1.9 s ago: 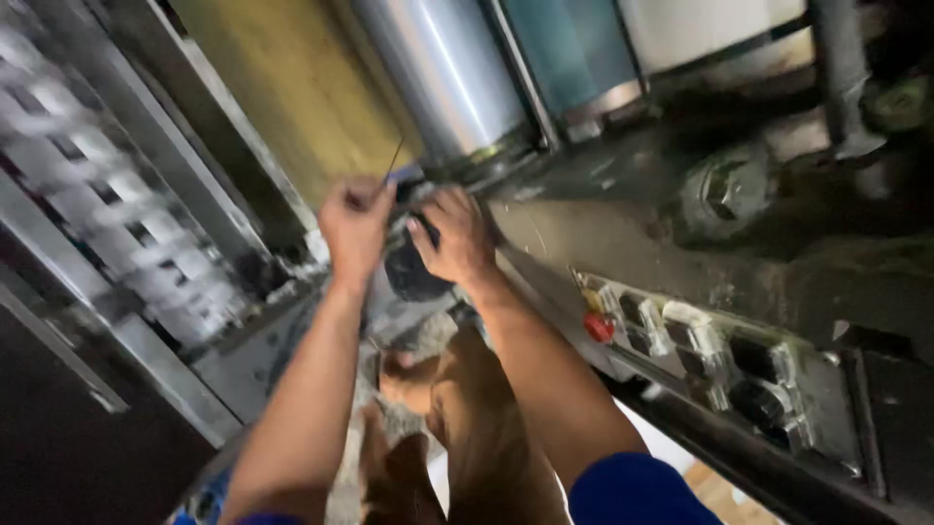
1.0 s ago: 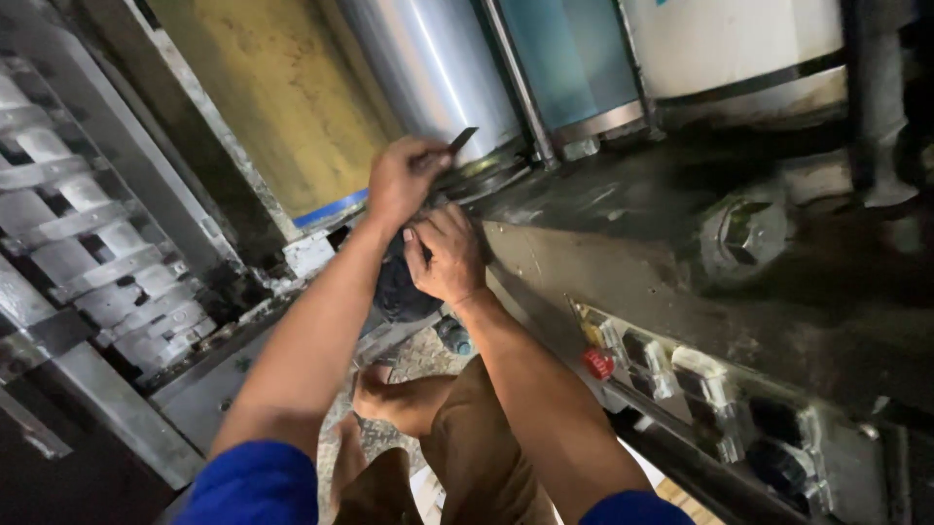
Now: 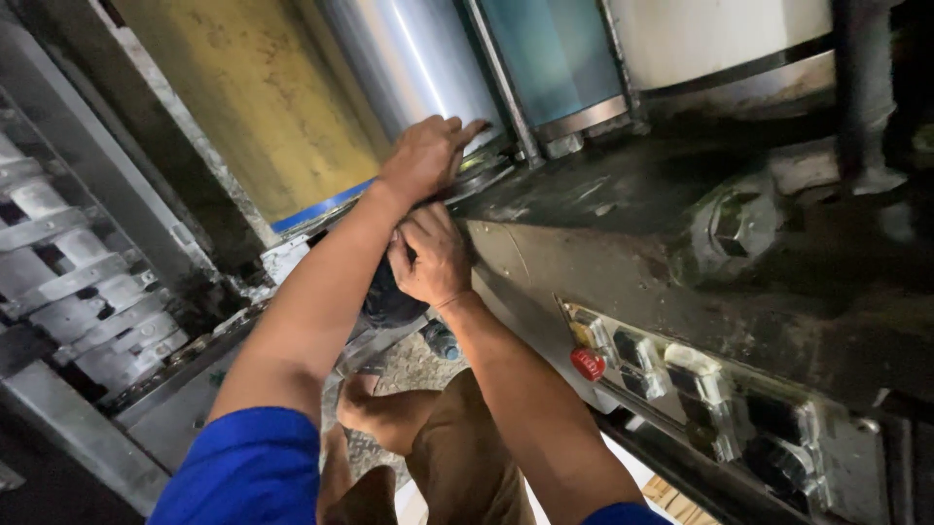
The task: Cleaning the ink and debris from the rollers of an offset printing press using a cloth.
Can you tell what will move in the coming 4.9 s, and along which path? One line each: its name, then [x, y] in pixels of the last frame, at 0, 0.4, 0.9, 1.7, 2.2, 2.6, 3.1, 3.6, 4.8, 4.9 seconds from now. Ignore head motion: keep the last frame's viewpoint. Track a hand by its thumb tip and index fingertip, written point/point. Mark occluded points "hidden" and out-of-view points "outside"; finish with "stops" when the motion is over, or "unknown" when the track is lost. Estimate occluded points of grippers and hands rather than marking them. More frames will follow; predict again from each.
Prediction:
thin metal scraper blade: [474, 131] [469, 126] [477, 147] [473, 139] [475, 145] [478, 145] [470, 136] [462, 125] [471, 150] [465, 149]
left hand: [459, 147]/[482, 120] [454, 147]/[481, 120] [459, 160]/[483, 134] [459, 157]/[481, 131] [454, 164]/[481, 135] [456, 161]/[481, 133] [450, 154]/[472, 120] [445, 149]/[468, 116] [445, 165]/[473, 136] [447, 168]/[474, 139]
right hand: [394, 233]/[397, 229] [394, 231]/[399, 231] [395, 233]/[399, 231] [395, 232]/[396, 226] [398, 231]/[398, 226] [398, 232]/[397, 225] [396, 233]/[400, 232] [396, 231]/[399, 229] [392, 260]/[392, 238] [391, 259]/[391, 237]

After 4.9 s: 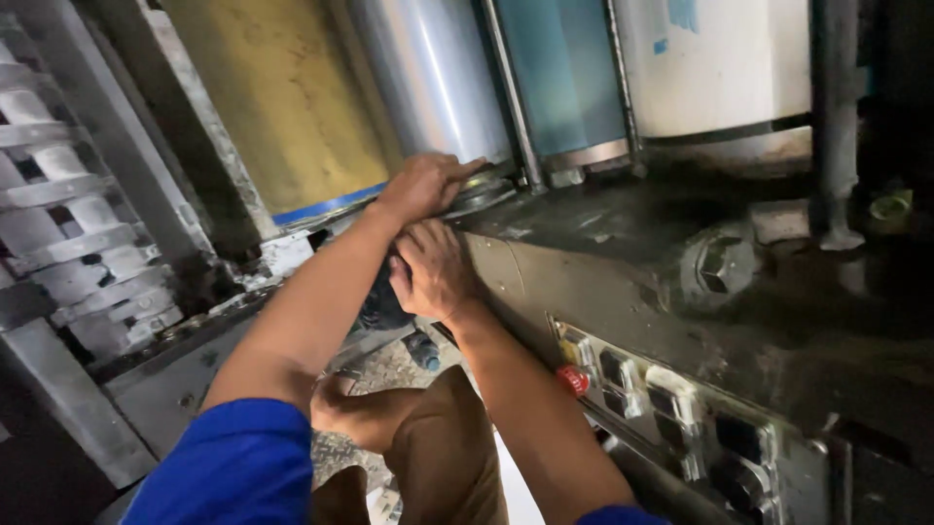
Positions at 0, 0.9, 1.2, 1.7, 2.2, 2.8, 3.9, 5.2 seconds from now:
thin metal scraper blade: [479, 168] [507, 151] [500, 158] [497, 156] [504, 154] [498, 157] stops
left hand: [458, 183]/[488, 160] [492, 156]/[511, 151] [484, 164]/[504, 159] [482, 163]/[502, 157] [486, 163]/[510, 154] [479, 166]/[505, 154] [481, 171]/[500, 160] [472, 171]/[499, 153]

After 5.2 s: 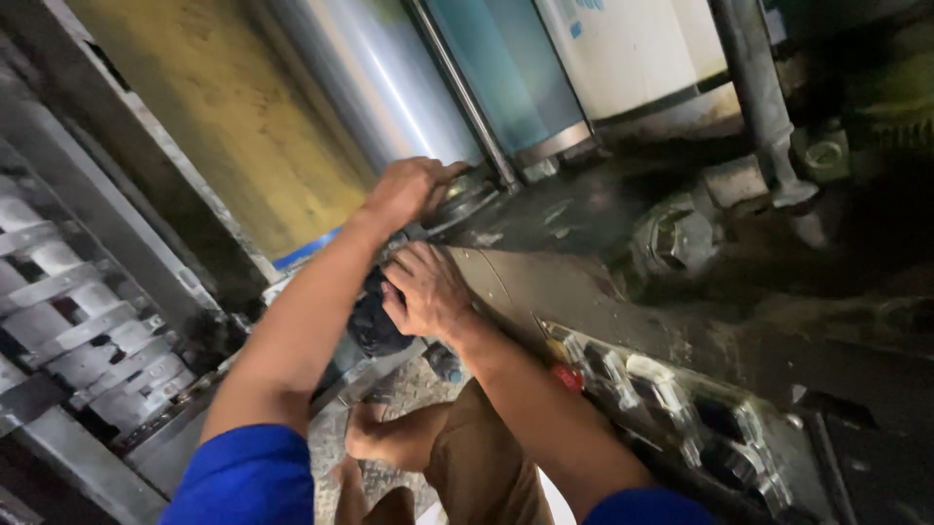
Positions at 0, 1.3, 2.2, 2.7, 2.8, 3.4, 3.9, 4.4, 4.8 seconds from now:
thin metal scraper blade: [460, 171] [454, 180] [439, 193] [441, 186] [450, 177] [444, 190] [429, 177] [430, 190] [432, 199]
left hand: [443, 190]/[466, 166] [437, 194]/[465, 173] [421, 210]/[445, 187] [423, 207]/[445, 177] [432, 201]/[453, 172] [424, 212]/[446, 185] [423, 190]/[436, 170] [407, 223]/[402, 217] [427, 209]/[424, 211]

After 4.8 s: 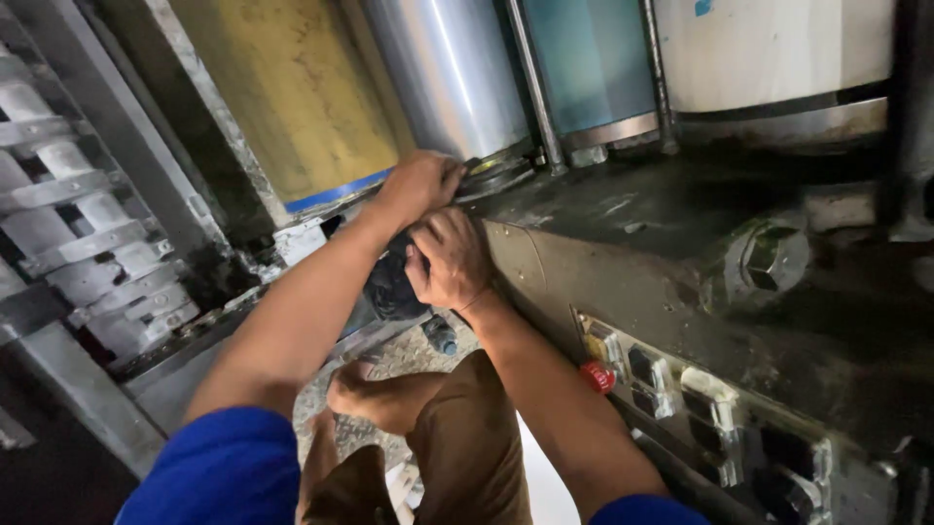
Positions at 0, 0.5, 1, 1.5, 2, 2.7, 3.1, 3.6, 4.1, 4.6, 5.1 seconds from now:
thin metal scraper blade: [466, 166] [468, 172] [483, 158] [497, 158] [482, 165] [492, 158] [476, 166] [467, 170] [470, 168] stops
left hand: [459, 177]/[454, 178] [463, 178]/[456, 178] [477, 171]/[467, 175] [492, 165]/[477, 170] [476, 173]/[464, 176] [480, 170]/[470, 171] [478, 164]/[454, 171] [456, 177]/[450, 173] [444, 178]/[431, 180] [435, 183]/[425, 183] [471, 173]/[463, 172]

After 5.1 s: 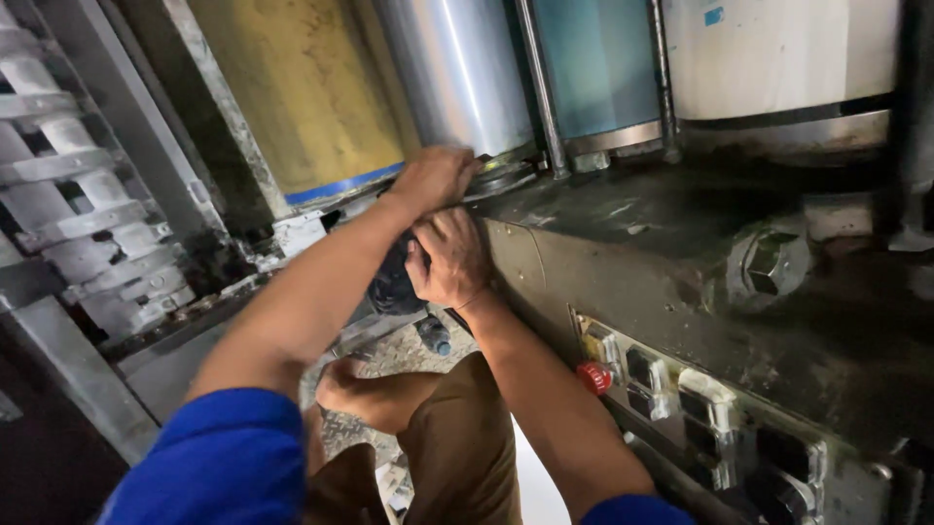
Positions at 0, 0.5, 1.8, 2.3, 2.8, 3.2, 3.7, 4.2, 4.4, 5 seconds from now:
thin metal scraper blade: [480, 159] [477, 171] [501, 154] [505, 147] [490, 156] [489, 159] [509, 148] hidden hidden hidden
left hand: [476, 167]/[468, 166] [476, 171]/[463, 174] [497, 156]/[481, 157] [501, 153]/[485, 154] [488, 162]/[473, 163] [485, 165]/[473, 168] [491, 154]/[487, 156] [497, 159]/[494, 153] [491, 156]/[491, 154] [501, 158]/[494, 154]
right hand: [411, 245]/[413, 224] [413, 248]/[416, 231] [409, 249]/[411, 228] [410, 246]/[415, 227] [412, 248]/[413, 225] [415, 249]/[415, 227] [411, 253]/[412, 220] [410, 252]/[410, 217] [410, 255]/[411, 221] [405, 266]/[405, 228]

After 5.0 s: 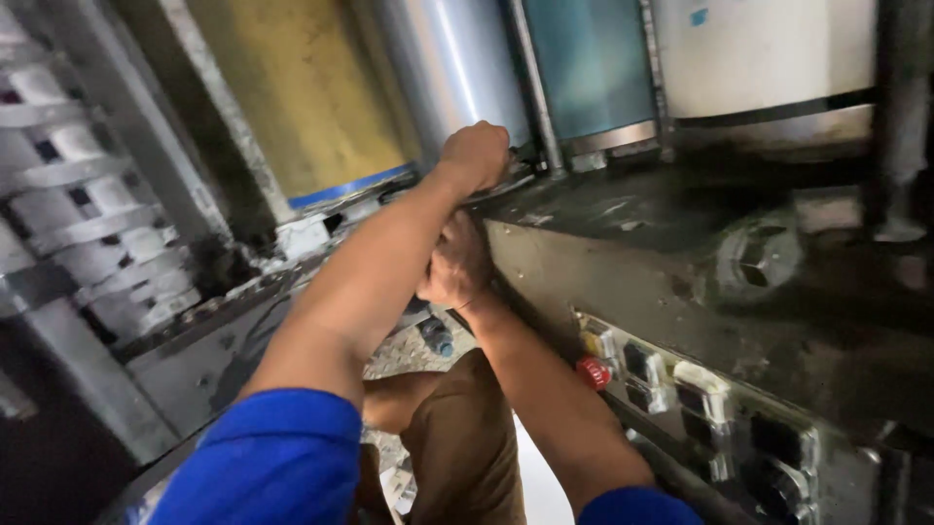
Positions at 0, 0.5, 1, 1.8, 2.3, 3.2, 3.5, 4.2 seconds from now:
left hand: [498, 159]/[491, 155] [480, 166]/[470, 168] [488, 160]/[475, 164] [486, 163]/[466, 169] [485, 165]/[468, 169] [434, 180]/[426, 175] [431, 180]/[426, 177] [444, 176]/[444, 168]
right hand: [404, 265]/[403, 227] [410, 250]/[410, 223] [408, 253]/[410, 228] [412, 246]/[415, 229] stops

